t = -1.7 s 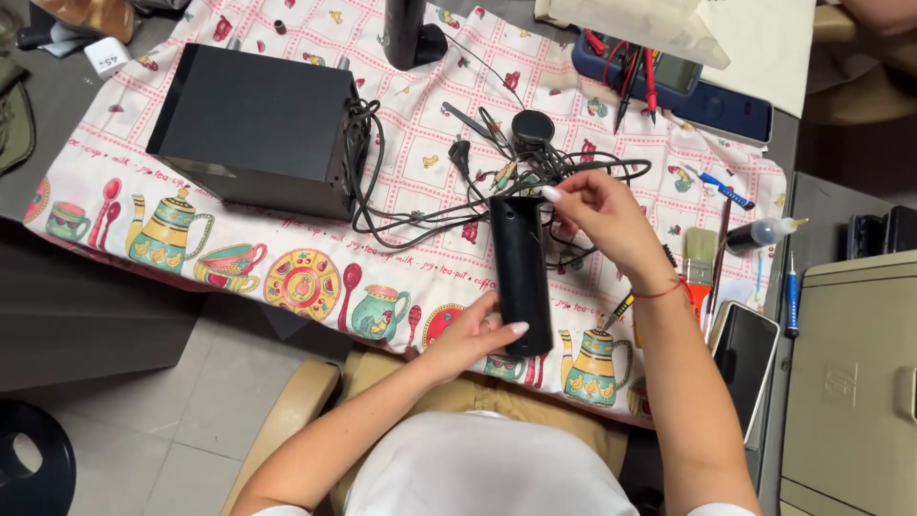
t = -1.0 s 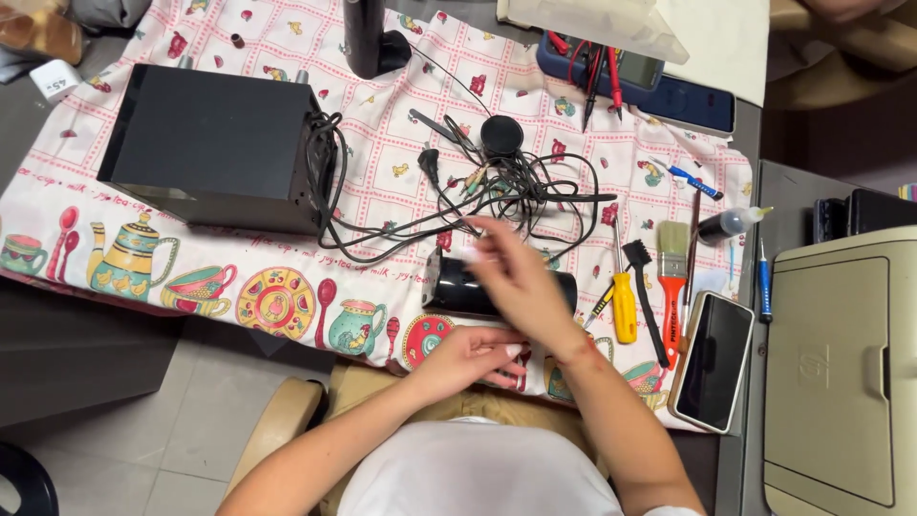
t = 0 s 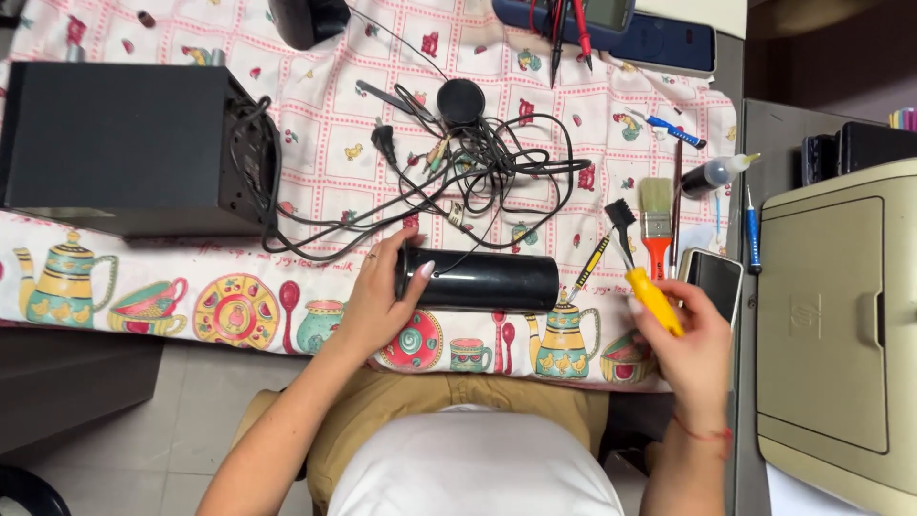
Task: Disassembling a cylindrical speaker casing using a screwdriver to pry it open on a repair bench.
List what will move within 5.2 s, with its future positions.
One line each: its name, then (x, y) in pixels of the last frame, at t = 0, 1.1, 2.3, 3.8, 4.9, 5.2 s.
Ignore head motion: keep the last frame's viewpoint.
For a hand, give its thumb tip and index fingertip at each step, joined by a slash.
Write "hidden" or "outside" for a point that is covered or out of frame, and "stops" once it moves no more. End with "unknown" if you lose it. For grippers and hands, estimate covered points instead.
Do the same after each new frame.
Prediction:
large yellow-handled screwdriver: (645, 290) (620, 341) (586, 343) (586, 334) (564, 320) (579, 341)
left hand: (429, 270)/(417, 228) (425, 270)/(417, 244) (444, 318)/(416, 231) (446, 317)/(417, 262) stops
right hand: (634, 309)/(658, 282) (605, 351)/(636, 334) (577, 350)/(585, 316) (591, 351)/(624, 345) (608, 314)/(593, 358) (549, 387)/(603, 357)

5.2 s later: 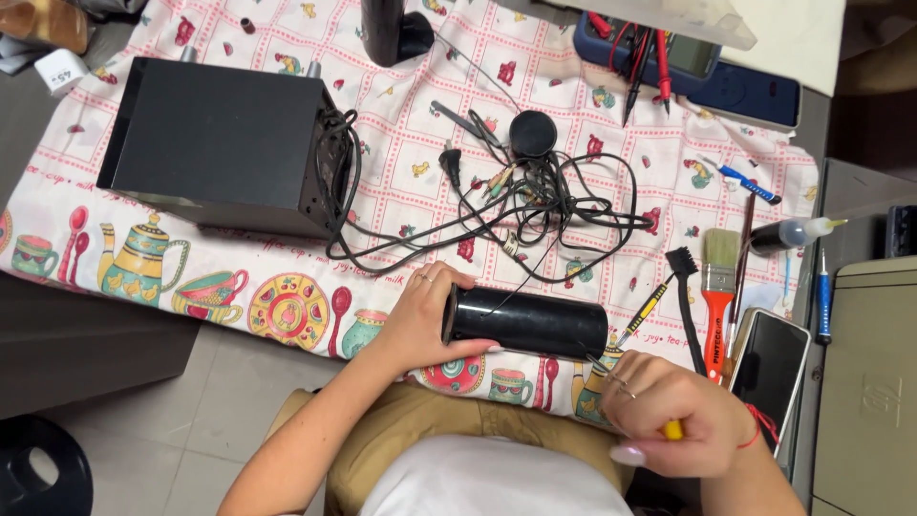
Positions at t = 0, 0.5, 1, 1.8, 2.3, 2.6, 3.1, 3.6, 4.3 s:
large yellow-handled screwdriver: (640, 401) (635, 385) (648, 394) (641, 408) (637, 399) (638, 394) (623, 393) (618, 396) (625, 393)
left hand: (493, 346)/(468, 290) (494, 347)/(468, 289) (496, 346)/(467, 289) (481, 359)/(473, 285) (600, 402)/(620, 347) (603, 380)/(622, 355) (593, 372)/(597, 367) (593, 380)/(598, 375) (551, 366)/(597, 305)
right hand: (611, 449)/(671, 425) (649, 391)/(679, 407) (683, 426)/(631, 395) (622, 426)/(603, 399) (636, 400)/(662, 388) (653, 404)/(667, 381) (680, 460)/(650, 460) (634, 416)/(630, 394) (593, 464)/(631, 466)

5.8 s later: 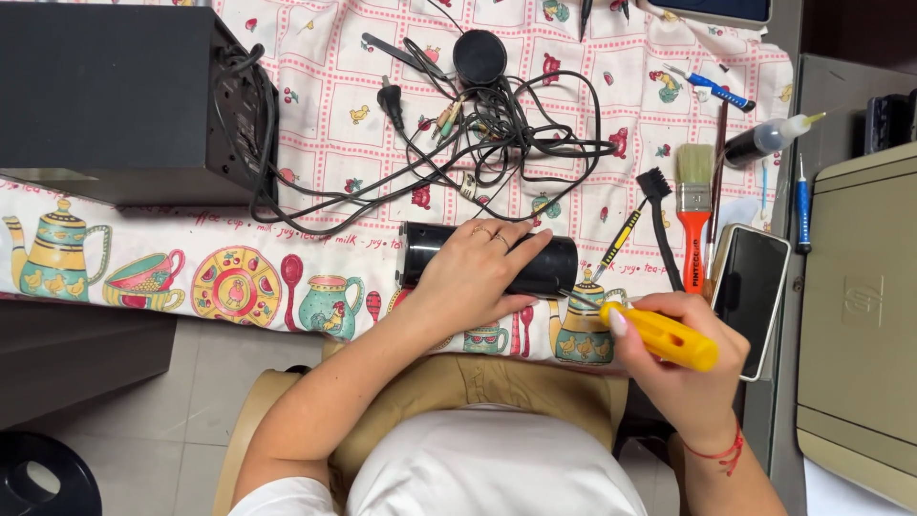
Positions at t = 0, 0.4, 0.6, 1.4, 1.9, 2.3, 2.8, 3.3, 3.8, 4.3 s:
large yellow-handled screwdriver: (643, 328) (643, 330) (636, 326) (606, 319) (611, 314) (615, 332) (607, 331) (620, 328) (633, 313) (649, 306)
right hand: (619, 317)/(641, 311) (618, 322)/(643, 311) (613, 321)/(648, 298) (602, 338)/(622, 319) (607, 352)/(611, 342) (607, 359)/(626, 369) (632, 325)/(645, 339) (620, 361)/(652, 357) (693, 340)/(669, 290) (681, 303)/(726, 277)

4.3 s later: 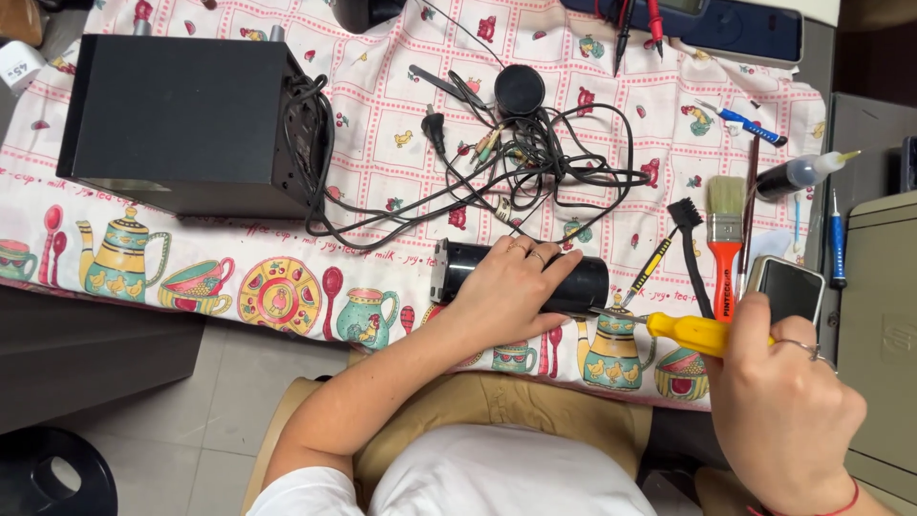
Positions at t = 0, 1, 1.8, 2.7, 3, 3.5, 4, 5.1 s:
large yellow-handled screwdriver: (683, 330) (652, 327) (662, 323) (653, 328) (645, 330) (630, 330) (647, 318) (659, 325)
right hand: (716, 328)/(764, 304) (682, 369)/(651, 332) (653, 340)/(694, 328) (648, 351)/(671, 331) (642, 346)/(690, 358) (618, 380)/(628, 354) (744, 365)/(648, 346) (719, 351)/(674, 352)

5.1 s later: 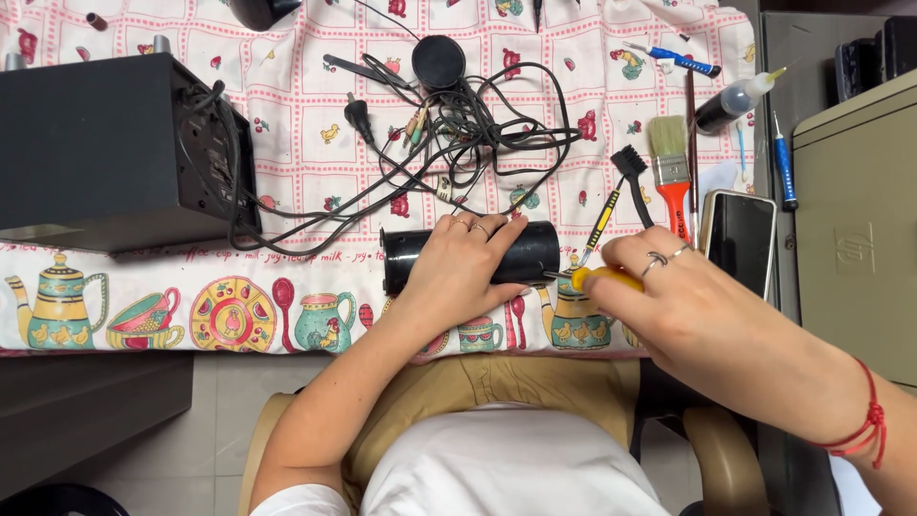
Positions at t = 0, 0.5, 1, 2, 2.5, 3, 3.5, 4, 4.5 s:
large yellow-handled screwdriver: (596, 281) (615, 281) (636, 281) (619, 280) (621, 278) (598, 288) (581, 302) (580, 298) (579, 291)
left hand: (526, 292)/(521, 218) (524, 290)/(521, 219) (524, 289)/(521, 218) (524, 290)/(520, 219) (523, 290)/(521, 219) (524, 306)/(519, 217) (527, 255)/(556, 228) (543, 299)/(566, 288) (551, 288)/(560, 285)
right hand: (657, 297)/(612, 306) (585, 288)/(592, 271) (602, 278)/(624, 274) (585, 275)/(607, 271) (584, 273)/(606, 271) (603, 313)/(595, 303) (618, 376)/(629, 381) (608, 300)/(616, 295) (574, 314)/(585, 290)

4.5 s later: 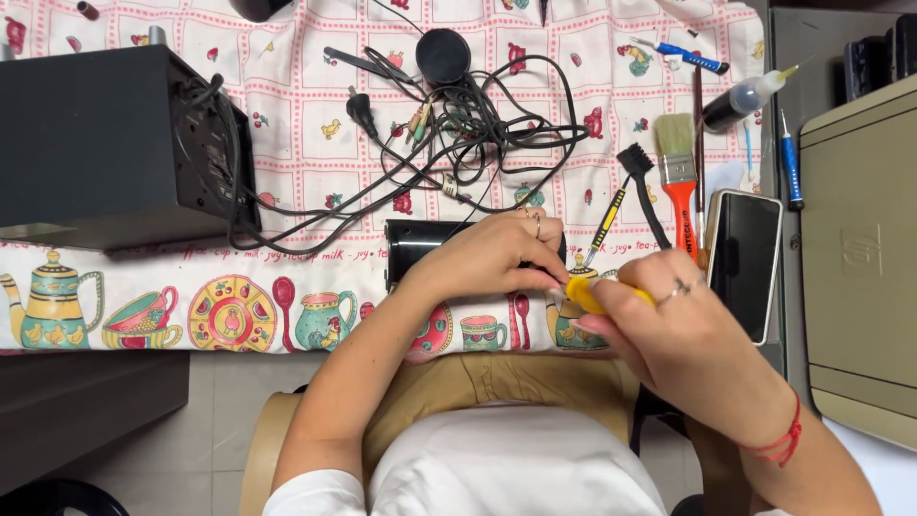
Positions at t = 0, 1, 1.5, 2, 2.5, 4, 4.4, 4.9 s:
large yellow-handled screwdriver: (592, 294) (583, 297) (577, 287) (581, 316) (577, 299) (575, 301) (604, 329) (590, 294)
left hand: (561, 289)/(569, 286) (556, 293)/(560, 290) (555, 288)/(561, 286) (555, 294)/(568, 295) (556, 290)/(556, 286) (560, 295)/(549, 292) (552, 291)/(554, 288) (556, 286)/(558, 284)
right hand: (587, 317)/(598, 293) (587, 327)/(596, 291) (598, 339)/(565, 307) (569, 357)/(552, 374) (570, 322)/(603, 305) (567, 340)/(598, 364) (607, 388)/(591, 376) (580, 314)/(614, 289)

